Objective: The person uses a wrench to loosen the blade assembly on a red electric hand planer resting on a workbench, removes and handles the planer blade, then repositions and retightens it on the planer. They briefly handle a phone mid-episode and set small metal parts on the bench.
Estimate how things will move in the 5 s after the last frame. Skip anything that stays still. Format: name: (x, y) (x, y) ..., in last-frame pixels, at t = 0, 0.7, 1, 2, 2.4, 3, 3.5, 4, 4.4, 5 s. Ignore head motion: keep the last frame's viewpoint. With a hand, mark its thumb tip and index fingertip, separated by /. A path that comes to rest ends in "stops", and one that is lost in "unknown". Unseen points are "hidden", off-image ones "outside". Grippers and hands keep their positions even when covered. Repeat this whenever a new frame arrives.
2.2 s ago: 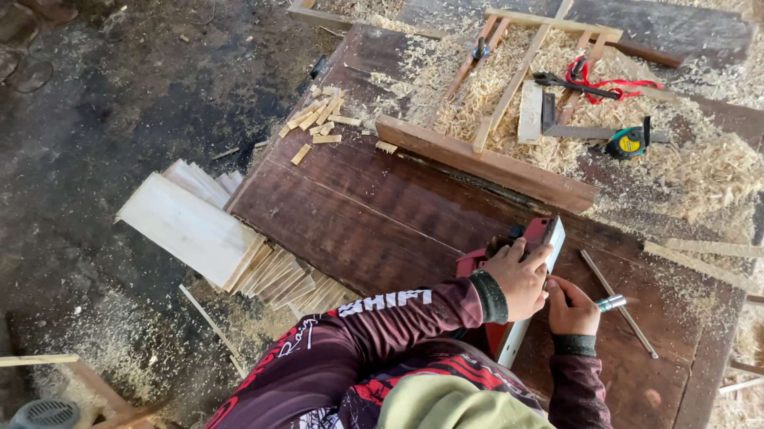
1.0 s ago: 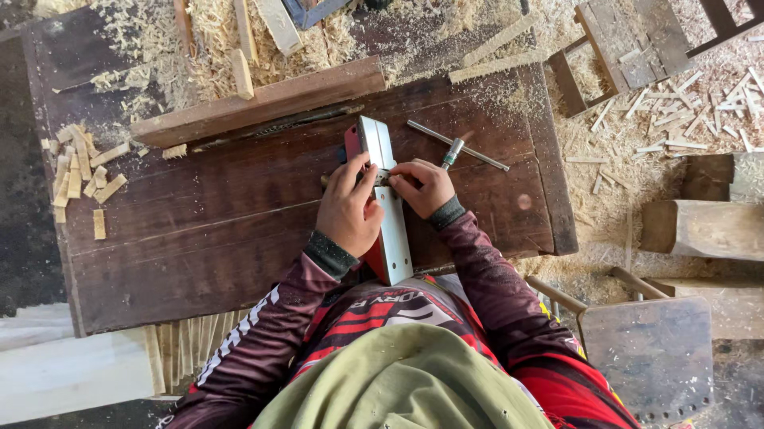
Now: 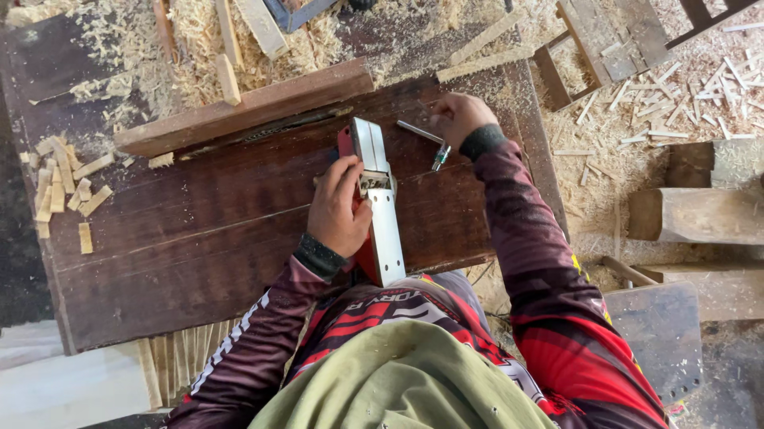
metal blade clamp plate with holes: (405, 152) (451, 112) stops
left hand: (366, 201)/(360, 165) (360, 172)/(350, 159) (363, 173)/(351, 158) (359, 169)/(350, 155) (360, 171)/(351, 157) (357, 165)/(349, 156) (353, 158)/(351, 155) (357, 163)/(351, 154) (369, 170)/(354, 159) (371, 183)/(356, 162)
right hand: (432, 116)/(436, 117) (505, 146)/(499, 136) (459, 110)/(459, 99) (394, 182)/(389, 170) (390, 182)/(389, 175) (393, 182)/(389, 176) (380, 181)/(373, 171) (391, 180)/(388, 174) (397, 193)/(393, 189) (389, 206)/(385, 194)

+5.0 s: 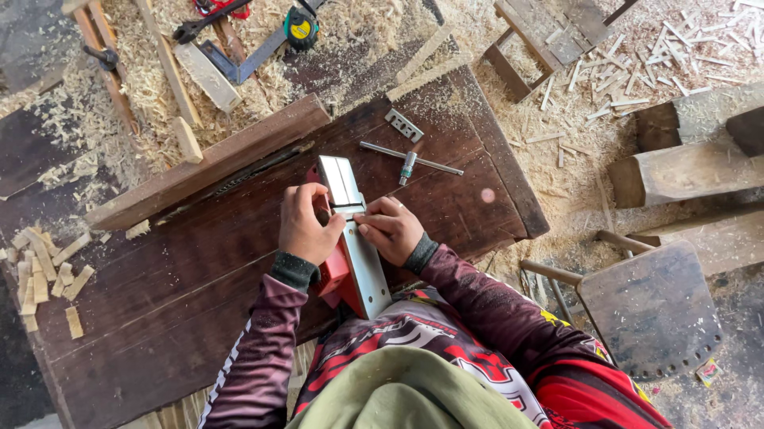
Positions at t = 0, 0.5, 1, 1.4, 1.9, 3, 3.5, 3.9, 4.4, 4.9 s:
red electric hand planer: (349, 238) (350, 244) (349, 257) (351, 260) (351, 261) (345, 268) (346, 267) (338, 256) (343, 252) (346, 258)
T-handle socket wrench: (411, 160) (398, 168) (376, 201) (368, 216) (368, 218) (343, 214) (336, 231) (359, 227) (365, 202) (361, 217)
left hand: (341, 211)/(322, 194) (340, 220)/(323, 200) (335, 234)/(321, 210) (341, 240)/(326, 211) (342, 243)/(326, 213) (319, 173)/(316, 192) (343, 237)/(324, 244) (322, 213)/(302, 193) (331, 228)/(308, 188) (333, 236)/(308, 193)
right hand: (363, 230)/(357, 219) (389, 188)/(412, 163) (371, 210)/(379, 214) (359, 211)/(366, 222) (351, 219)/(370, 231) (341, 223)/(349, 222) (350, 231)/(342, 220) (357, 236)/(345, 226) (357, 206)/(368, 207) (346, 207)/(362, 224)

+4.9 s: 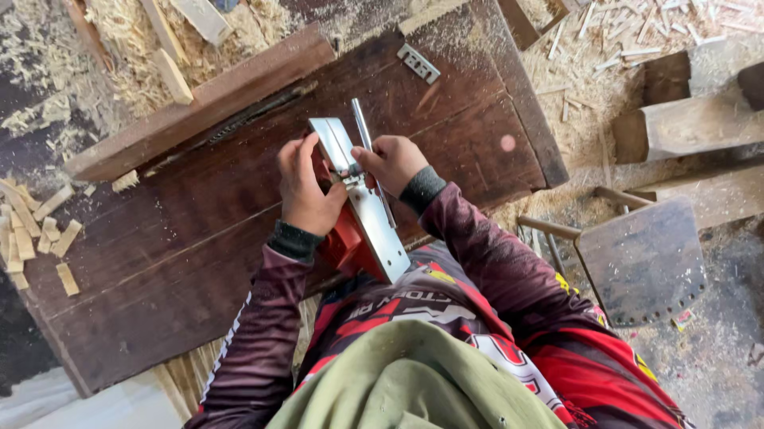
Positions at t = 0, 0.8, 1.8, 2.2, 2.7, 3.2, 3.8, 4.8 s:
T-handle socket wrench: (371, 161) (376, 153) (354, 145) (345, 142) (357, 174) (379, 128) (362, 157) (374, 156)
left hand: (339, 184)/(312, 134) (338, 182)/(310, 135) (337, 116)/(314, 98) (334, 102)/(322, 108) (365, 174)/(348, 167) (333, 163)/(294, 133) (333, 179)/(299, 138) (332, 175)/(302, 133)
right hand: (354, 151)/(370, 169) (360, 152)/(375, 162) (344, 149)/(351, 149) (345, 152)/(357, 158) (364, 168)/(357, 158) (366, 133)/(376, 136) (354, 166)/(355, 164) (360, 158)/(367, 170)

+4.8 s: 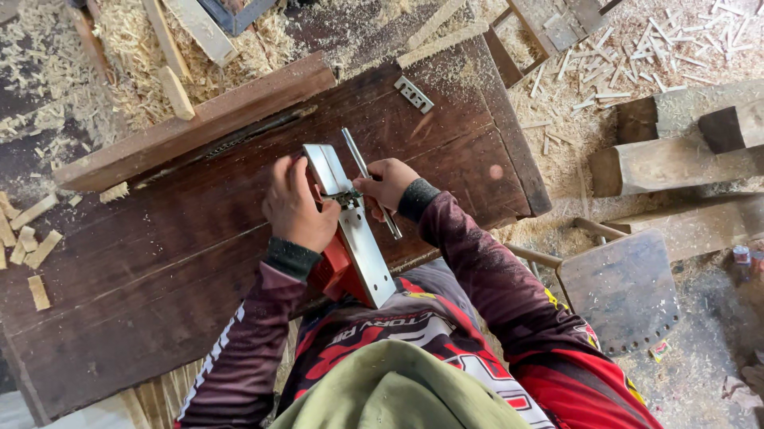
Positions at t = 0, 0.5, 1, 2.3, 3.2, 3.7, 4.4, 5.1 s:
T-handle socket wrench: (369, 182) (358, 171) (338, 184) (370, 191) (385, 169) (400, 165) stops
left hand: (327, 199)/(300, 158) (354, 151)/(347, 149) (336, 182)/(331, 186) (334, 204)/(297, 154) (331, 198)/(298, 150) (336, 194)/(302, 151) (341, 184)/(296, 135) (340, 181)/(297, 134)
right hand: (355, 184)/(362, 195) (348, 172)/(355, 178) (357, 200)/(347, 188) (364, 202)/(356, 195) (382, 176)/(390, 170) (346, 193)/(351, 190) (348, 173)/(351, 169) (350, 176)/(351, 168)

